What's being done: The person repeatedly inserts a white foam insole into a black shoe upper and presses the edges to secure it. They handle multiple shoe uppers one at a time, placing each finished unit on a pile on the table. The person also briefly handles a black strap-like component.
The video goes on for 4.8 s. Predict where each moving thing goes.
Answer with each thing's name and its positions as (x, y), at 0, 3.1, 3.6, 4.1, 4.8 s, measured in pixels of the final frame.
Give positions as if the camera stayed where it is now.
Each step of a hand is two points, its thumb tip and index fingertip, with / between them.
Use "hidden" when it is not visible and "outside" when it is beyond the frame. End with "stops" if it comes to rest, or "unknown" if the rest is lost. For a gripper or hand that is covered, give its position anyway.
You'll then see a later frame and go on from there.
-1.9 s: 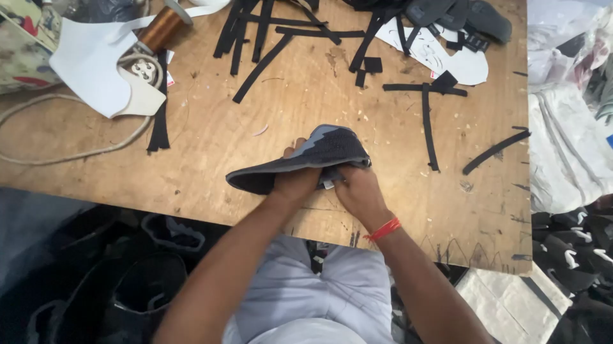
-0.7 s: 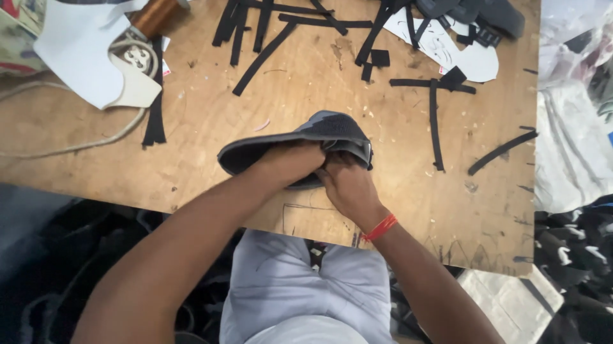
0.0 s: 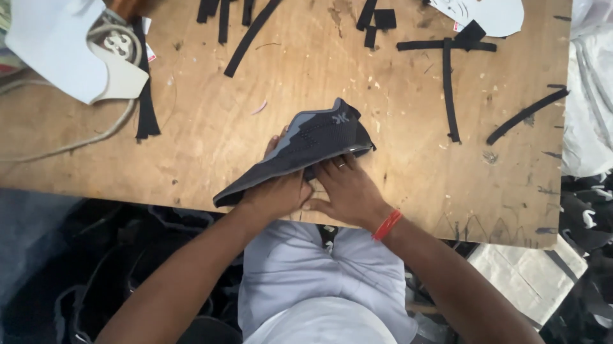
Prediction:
black shoe upper with grey trim: (302, 151) (349, 134) (360, 141) (362, 149) (367, 148)
right hand: (303, 207)/(311, 159) (325, 146)/(319, 137) (349, 142)/(338, 127) (361, 163)/(350, 156) (356, 175)/(342, 165)

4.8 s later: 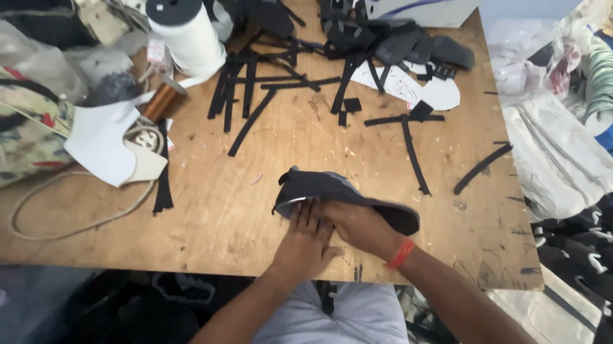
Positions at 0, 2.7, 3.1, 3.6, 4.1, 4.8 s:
black shoe upper with grey trim: (261, 15) (319, 41) (346, 155) (367, 182) (382, 222) (347, 249)
black shoe upper with grey trim: hidden (257, 30) (271, 147) (322, 192) (241, 101) (241, 101)
left hand: (341, 251)/(326, 211) (295, 87)/(281, 76) (266, 175)/(275, 183) (306, 199)/(290, 187) (325, 175)/(313, 163) (318, 208)/(309, 195)
right hand: (335, 223)/(322, 216) (367, 196)/(396, 168) (370, 178)/(373, 144) (397, 203)/(398, 173) (416, 237)/(407, 211) (381, 239)/(363, 218)

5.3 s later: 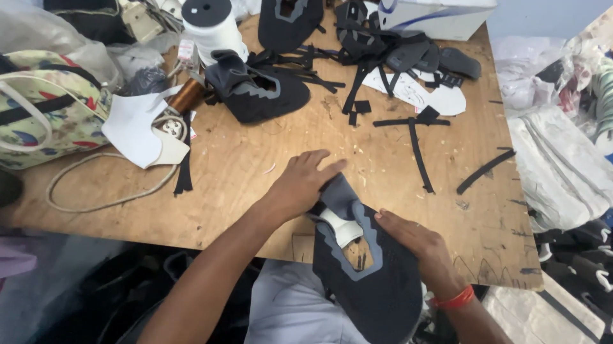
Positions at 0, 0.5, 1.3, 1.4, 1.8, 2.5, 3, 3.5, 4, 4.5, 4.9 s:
black shoe upper with grey trim: (364, 263) (338, 177) (304, 180) (302, 181) (309, 185) (336, 181) (340, 175) (337, 179) (337, 160) (342, 163) (342, 188)
left hand: (316, 185)/(334, 169) (348, 224)/(350, 222) (330, 185)/(330, 180) (333, 189)/(332, 187) (338, 196)/(339, 191) (318, 212)/(323, 200) (320, 203)/(325, 192) (336, 204)/(337, 187) (341, 205)/(333, 188) (339, 202)/(334, 188) (339, 197)/(335, 180)
right hand: (394, 240)/(376, 215) (374, 194)/(376, 195) (323, 233)/(316, 212) (323, 228)/(315, 214) (324, 233)/(322, 227) (351, 195)/(345, 188) (339, 201)/(342, 190) (346, 194)/(349, 194) (335, 181)/(328, 161) (343, 188)/(349, 188) (338, 196)/(330, 177)

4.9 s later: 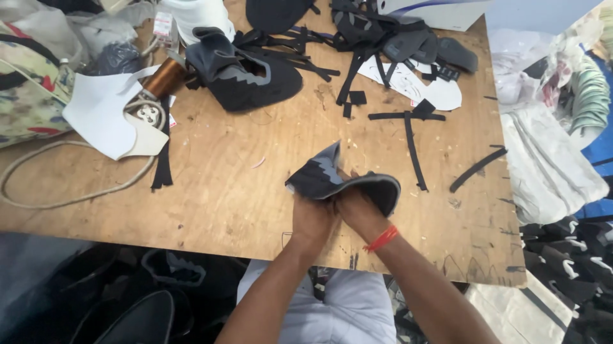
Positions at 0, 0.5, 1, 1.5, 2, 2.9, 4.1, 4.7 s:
black shoe upper with grey trim: (340, 183) (340, 187) (348, 188) (334, 177) (325, 181) (340, 203) (348, 187) (294, 189)
left hand: (337, 194)/(333, 175) (341, 224)/(337, 193) (336, 212)/(335, 207) (310, 210)/(318, 201) (315, 215)/(321, 195) (341, 208)/(341, 189) (370, 261)/(373, 260) (304, 194)/(306, 186)
right hand: (335, 192)/(327, 172) (335, 200)/(326, 183) (341, 217)/(333, 199) (341, 215)/(340, 184) (337, 216)/(328, 191) (345, 221)/(336, 191) (330, 221)/(327, 191) (329, 199)/(331, 199)

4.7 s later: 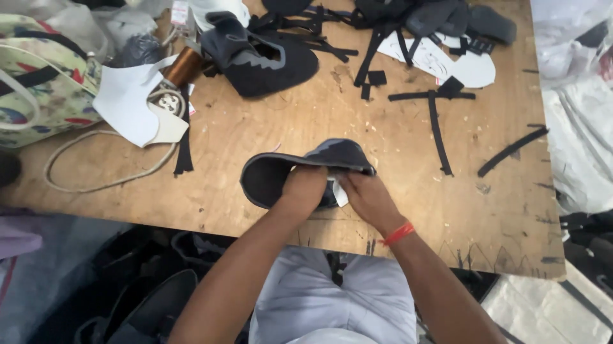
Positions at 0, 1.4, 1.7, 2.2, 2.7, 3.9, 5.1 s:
black shoe upper with grey trim: (306, 169) (312, 158) (317, 153) (315, 170) (315, 179) (318, 149) (351, 166)
left hand: (317, 174)/(319, 166) (331, 165)/(338, 158) (337, 154)/(345, 143) (319, 177)/(322, 165) (318, 199)/(314, 166) (331, 184)/(304, 152) (321, 178)/(315, 172)
right hand: (340, 179)/(342, 179) (346, 177)/(342, 169) (345, 178)/(343, 170) (337, 197)/(334, 180) (323, 221)/(326, 188) (342, 179)/(344, 181) (325, 180)/(331, 157)

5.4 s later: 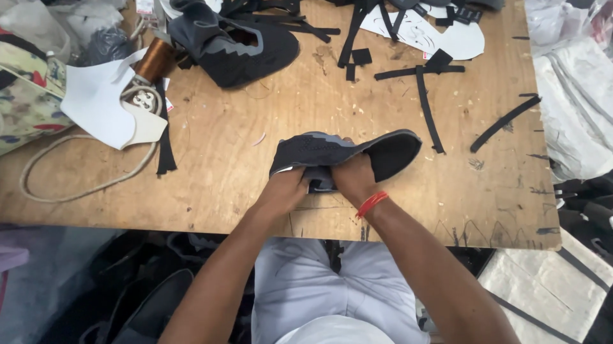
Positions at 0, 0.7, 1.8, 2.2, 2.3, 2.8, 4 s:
black shoe upper with grey trim: (340, 158) (340, 158) (343, 151) (345, 165) (339, 168) (238, 272) hidden
black shoe upper with grey trim: (238, 48) (238, 48) (238, 48) (238, 48) (238, 48) (238, 48) (342, 228)
left hand: (308, 179)/(308, 166) (309, 192)/(316, 167) (336, 224)/(329, 174) (334, 236)/(326, 201) (324, 233)/(321, 222) (236, 217)/(243, 210) (336, 244)/(336, 220)
right hand: (333, 158)/(331, 148) (343, 167)/(334, 158) (340, 168)/(329, 159) (318, 185)/(305, 172) (316, 191)/(298, 175) (336, 228)/(316, 217) (388, 207)/(378, 176)

